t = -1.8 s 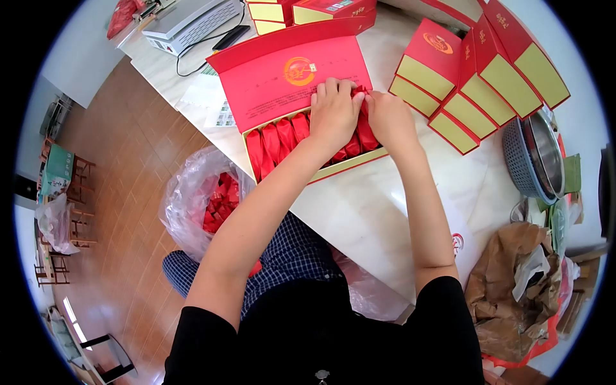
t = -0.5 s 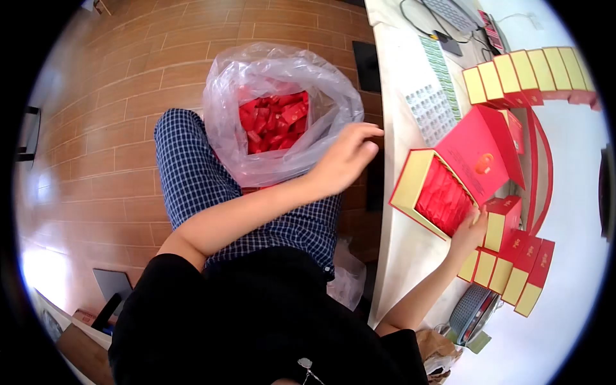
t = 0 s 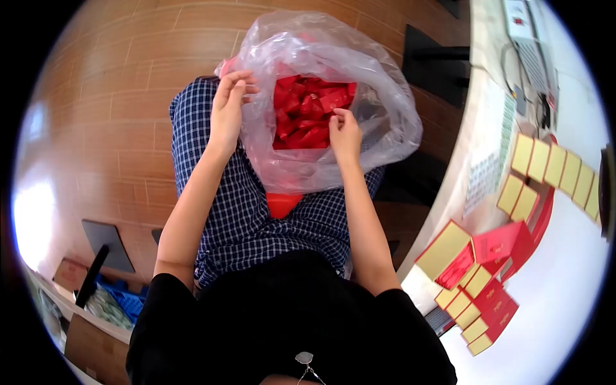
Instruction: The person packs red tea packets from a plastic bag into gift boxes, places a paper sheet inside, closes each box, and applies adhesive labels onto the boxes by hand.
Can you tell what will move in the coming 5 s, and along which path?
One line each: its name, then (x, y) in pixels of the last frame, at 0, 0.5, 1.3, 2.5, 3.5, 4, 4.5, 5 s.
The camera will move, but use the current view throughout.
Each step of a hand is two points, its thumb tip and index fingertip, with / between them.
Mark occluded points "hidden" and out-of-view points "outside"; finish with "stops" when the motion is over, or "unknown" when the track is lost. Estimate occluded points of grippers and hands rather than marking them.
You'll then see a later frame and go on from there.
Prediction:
bunch of red tea packets: hidden hidden (299, 139) (364, 258) (479, 318) (478, 298) (478, 292) (478, 289)
left hand: (243, 82)/(253, 75) (255, 78)/(264, 76) (308, 123)/(307, 93) (363, 265)/(377, 216) (456, 328)/(501, 308) (459, 277)/(458, 275) (457, 280)/(456, 275) (455, 280)/(455, 274)
right hand: (333, 119)/(337, 113) (271, 97)/(288, 93) (321, 144)/(301, 143) (369, 276)/(393, 258) (486, 318)/(495, 308) (484, 300)/(493, 304) (479, 289)/(494, 291) (480, 287)/(493, 288)

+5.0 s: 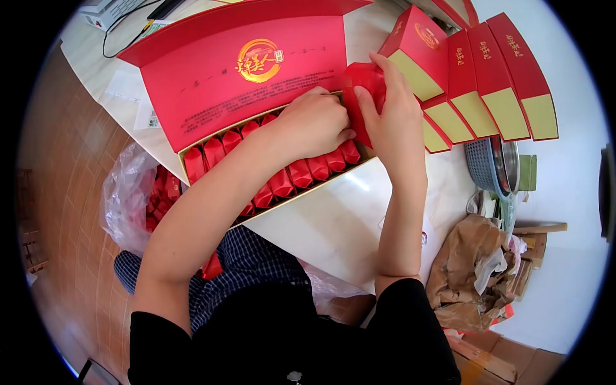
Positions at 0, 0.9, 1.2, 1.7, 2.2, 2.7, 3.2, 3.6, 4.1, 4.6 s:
bunch of red tea packets: (364, 96) (346, 107) (343, 106) (331, 107) (336, 111) (335, 120) (343, 124) (346, 128) stops
left hand: (345, 135)/(337, 131) (330, 124)/(325, 122) (333, 123)/(324, 120) (327, 127)/(314, 126) (317, 114)/(314, 117) (312, 110)/(318, 116) (314, 113)/(320, 120) (318, 109)/(318, 115) (341, 126)/(347, 97) (341, 138)/(348, 100)
right hand: (361, 89)/(378, 56) (348, 97)/(359, 74) (346, 97)/(356, 72) (343, 97)/(349, 73) (348, 109)/(353, 99) (334, 69)/(343, 84) (331, 66)/(347, 86) (330, 70)/(344, 77) (358, 105)/(353, 103) (360, 134)/(351, 121)

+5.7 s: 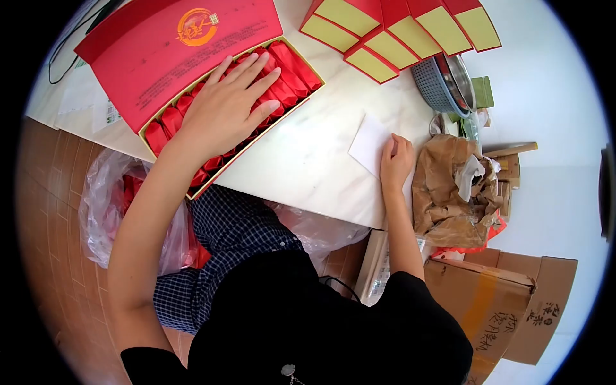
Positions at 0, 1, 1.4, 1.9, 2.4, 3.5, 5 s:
translucent paper sheet with red logo: (377, 149) (297, 206) (236, 157) (223, 107) (217, 110) hidden hidden
white sheet of QR code labels: (106, 114) (106, 114) (106, 114) (106, 114) (106, 114) (106, 114) (119, 128)
right hand: (391, 142)/(394, 137) (329, 176)/(318, 179) (322, 108)/(320, 97) (286, 43)/(288, 38) (293, 25)/(289, 26) (197, 24)/(193, 26) (88, 112)/(85, 106)

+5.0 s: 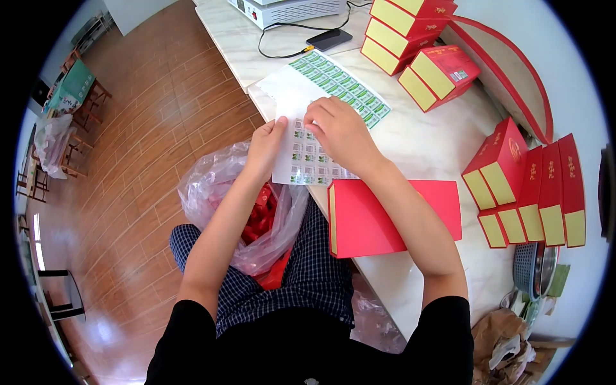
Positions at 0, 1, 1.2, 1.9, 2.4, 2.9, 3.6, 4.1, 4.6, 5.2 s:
red and gold gift box: (390, 217) (390, 217) (390, 223) (395, 228) (397, 229) (396, 230) (398, 229) (399, 231) (398, 233) (405, 195)
small QR code sticker: hidden (371, 70) (383, 108) (352, 223) (352, 222) (351, 222) (352, 221) (355, 221) (352, 225) hidden
left hand: (284, 117)/(297, 125) (339, 185)/(329, 155) (352, 217)/(345, 186) (334, 218)/(350, 209) (334, 218)/(349, 209) (349, 229)/(351, 208) (352, 226)/(353, 206) (352, 204)/(365, 203) (331, 220)/(348, 212) (309, 238)/(318, 210)
right hand: (310, 129)/(311, 123) (384, 72)/(386, 67) (396, 113)/(398, 96) (360, 219)/(361, 196) (360, 218)/(361, 196) (359, 217)/(360, 194) (380, 209)/(379, 178) (384, 209)/(383, 184) (353, 281)/(375, 267) (483, 207)/(473, 193)

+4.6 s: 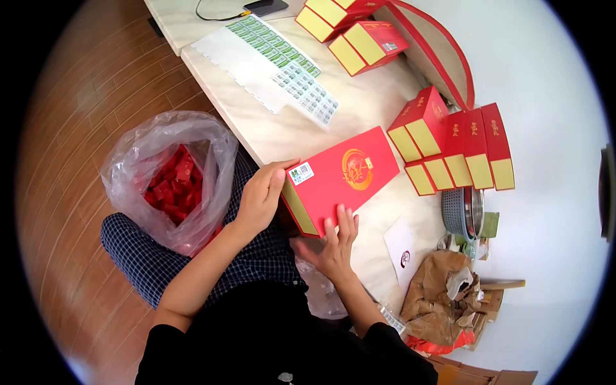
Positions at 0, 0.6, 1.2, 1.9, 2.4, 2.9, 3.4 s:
red and gold gift box: (341, 181) (347, 142) (318, 153) stops
white sheet of QR code labels: (304, 94) (304, 94) (307, 78) (326, 93) stops
small green sticker: hidden hidden hidden (296, 76) (296, 76) (310, 65) (307, 71)
left hand: (282, 169)/(294, 163) (272, 183)/(276, 155) (264, 95)/(266, 84) (283, 93)/(280, 69) unknown
right hand: (304, 233)/(328, 213) (420, 150)/(407, 141) (301, 82)/(301, 72) (290, 87)/(298, 74) (289, 88)/(296, 74) (319, 61)/(321, 62) (313, 89)/(320, 80)

